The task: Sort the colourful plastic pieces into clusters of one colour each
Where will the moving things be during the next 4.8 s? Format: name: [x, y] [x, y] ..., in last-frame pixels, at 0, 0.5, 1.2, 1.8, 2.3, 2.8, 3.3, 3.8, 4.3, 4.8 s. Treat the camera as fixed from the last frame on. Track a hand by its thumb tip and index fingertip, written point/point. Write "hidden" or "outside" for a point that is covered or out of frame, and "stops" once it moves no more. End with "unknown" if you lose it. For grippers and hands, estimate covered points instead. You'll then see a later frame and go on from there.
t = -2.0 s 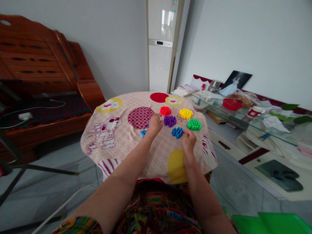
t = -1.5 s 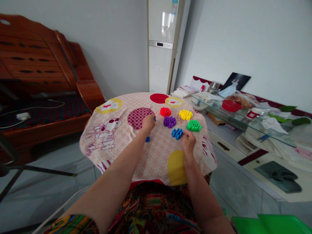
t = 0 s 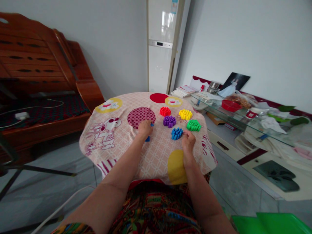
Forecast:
blue plastic piece: [152, 125] [167, 125] [184, 133] hidden hidden hidden hidden hidden hidden hidden
blue plastic piece: [148, 139] [148, 139] [148, 139] [148, 139] [149, 139] [165, 135] [183, 135] [182, 137] hidden hidden
left hand: [151, 127]/[153, 124] [167, 129]/[171, 125] [184, 136]/[186, 134] [158, 132]/[160, 128] [146, 140]/[149, 138] [166, 138]/[169, 138] [182, 139]/[184, 140] [180, 139]/[183, 136] [170, 133]/[171, 127] [144, 136]/[146, 133]

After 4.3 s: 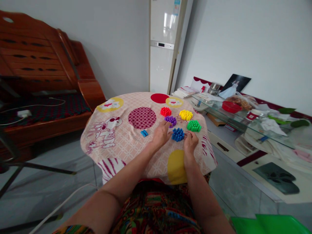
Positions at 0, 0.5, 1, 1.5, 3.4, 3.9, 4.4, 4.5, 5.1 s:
blue plastic piece: [144, 133] [145, 133] [152, 131] [164, 132] hidden hidden hidden hidden hidden
blue plastic piece: hidden hidden hidden hidden [181, 145] [182, 144] [181, 138] [181, 137] hidden
left hand: [171, 132]/[171, 127] [144, 135]/[146, 132] [154, 132]/[153, 132] [165, 130]/[166, 130] [172, 136]/[174, 130] [184, 147]/[183, 142] [182, 141]/[181, 141] [181, 139]/[181, 140] [172, 147]/[174, 142]

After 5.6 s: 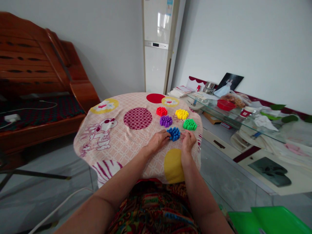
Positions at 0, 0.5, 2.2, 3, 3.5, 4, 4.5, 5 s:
bunch of yellow plastic pieces: [182, 114] [182, 114] hidden [145, 123] [149, 126] [148, 123] [149, 125] [136, 108]
bunch of red plastic pieces: [162, 112] [162, 112] [162, 112] [141, 115] [141, 113] [141, 116] [144, 118] [135, 107]
bunch of purple plastic pieces: [166, 121] [166, 121] [166, 121] [135, 118] [137, 119] [136, 120] [137, 120] [133, 115]
bunch of green plastic pieces: [190, 125] [190, 125] [190, 125] [190, 125] [190, 125] [190, 125] [141, 136] [128, 129]
bunch of blue plastic pieces: [174, 134] [174, 134] [174, 134] [174, 134] [174, 134] [174, 134] [142, 132] [129, 121]
left hand: [168, 138]/[171, 138] [165, 134]/[168, 132] [135, 111]/[136, 112] [133, 106]/[136, 107] [131, 106]/[134, 108] [130, 106]/[132, 108] [128, 107]/[131, 110] [123, 112]/[123, 113]

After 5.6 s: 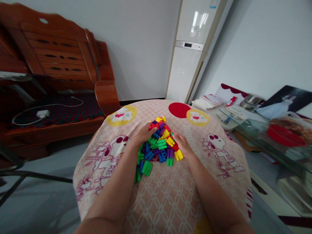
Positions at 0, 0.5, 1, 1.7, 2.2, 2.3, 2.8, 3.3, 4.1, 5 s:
bunch of yellow plastic pieces: [170, 140] [168, 156] stops
bunch of purple plastic pieces: [157, 131] [161, 126] hidden hidden hidden hidden hidden hidden hidden hidden
bunch of green plastic pieces: [149, 155] [148, 159] [145, 161] [147, 167] stops
blue plastic piece: hidden hidden hidden hidden [167, 131] [167, 131] [179, 129] [218, 137] stops
left hand: [156, 128]/[154, 124] [154, 123]/[152, 118] [151, 139]/[151, 140] [156, 139]/[158, 132] [164, 138]/[167, 134] [165, 139]/[166, 136] [165, 139]/[166, 139] [165, 138]/[166, 138] [159, 135]/[162, 135] [161, 136]/[164, 134]
right hand: [172, 135]/[169, 131] [179, 132]/[173, 136] [177, 133]/[171, 137] [170, 137]/[168, 143] [172, 137]/[171, 140] [172, 136]/[171, 138] [180, 131]/[179, 132] [220, 139]/[220, 138] [170, 134]/[167, 126] [170, 138]/[169, 139]

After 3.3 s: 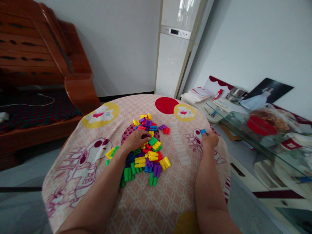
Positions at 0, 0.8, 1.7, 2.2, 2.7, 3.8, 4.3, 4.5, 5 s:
blue plastic piece: [153, 128] [153, 128] [154, 133] [156, 134] [201, 123] [206, 134] stops
left hand: [150, 138]/[151, 138] [143, 136]/[146, 135] [146, 136]/[149, 133] [145, 136]/[149, 134] [146, 136]/[148, 134] [141, 138]/[145, 133] [130, 134]/[133, 131] [136, 133]/[139, 125] [141, 136]/[144, 134]
right hand: [205, 134]/[205, 133] [155, 134]/[152, 125] [156, 136]/[155, 138] [156, 136]/[154, 133] [202, 124]/[202, 126] [215, 131]/[213, 129] [167, 133]/[166, 136] stops

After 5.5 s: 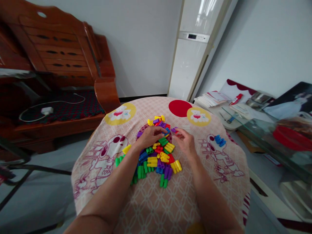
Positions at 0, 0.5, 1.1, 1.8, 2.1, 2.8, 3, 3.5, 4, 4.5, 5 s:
bunch of yellow plastic pieces: [164, 157] [164, 157] [164, 157] [164, 157] [164, 157] [166, 155] [173, 147] [176, 146] [179, 146] [182, 146] [182, 146]
blue plastic piece: [166, 133] [168, 136] [169, 139] [207, 134] [214, 137] stops
blue plastic piece: hidden hidden hidden hidden hidden hidden hidden [159, 141] [160, 140] [190, 133] [214, 141]
left hand: [165, 136]/[168, 134] [171, 141]/[176, 136] [158, 135]/[161, 133] [158, 137]/[160, 135] [159, 137]/[160, 135] [139, 130]/[141, 127] [141, 130]/[142, 128] [151, 138]/[153, 135] [159, 137]/[161, 134] [160, 141]/[160, 139] [161, 143]/[160, 140]
right hand: [173, 137]/[173, 131] [175, 136]/[170, 135] [170, 142]/[169, 141] [206, 134]/[206, 134] [215, 138]/[215, 137] [138, 179]/[133, 170] [150, 158]/[148, 154] [168, 139]/[165, 134] [165, 137]/[162, 132] [193, 133]/[192, 132] [218, 141]/[217, 140]

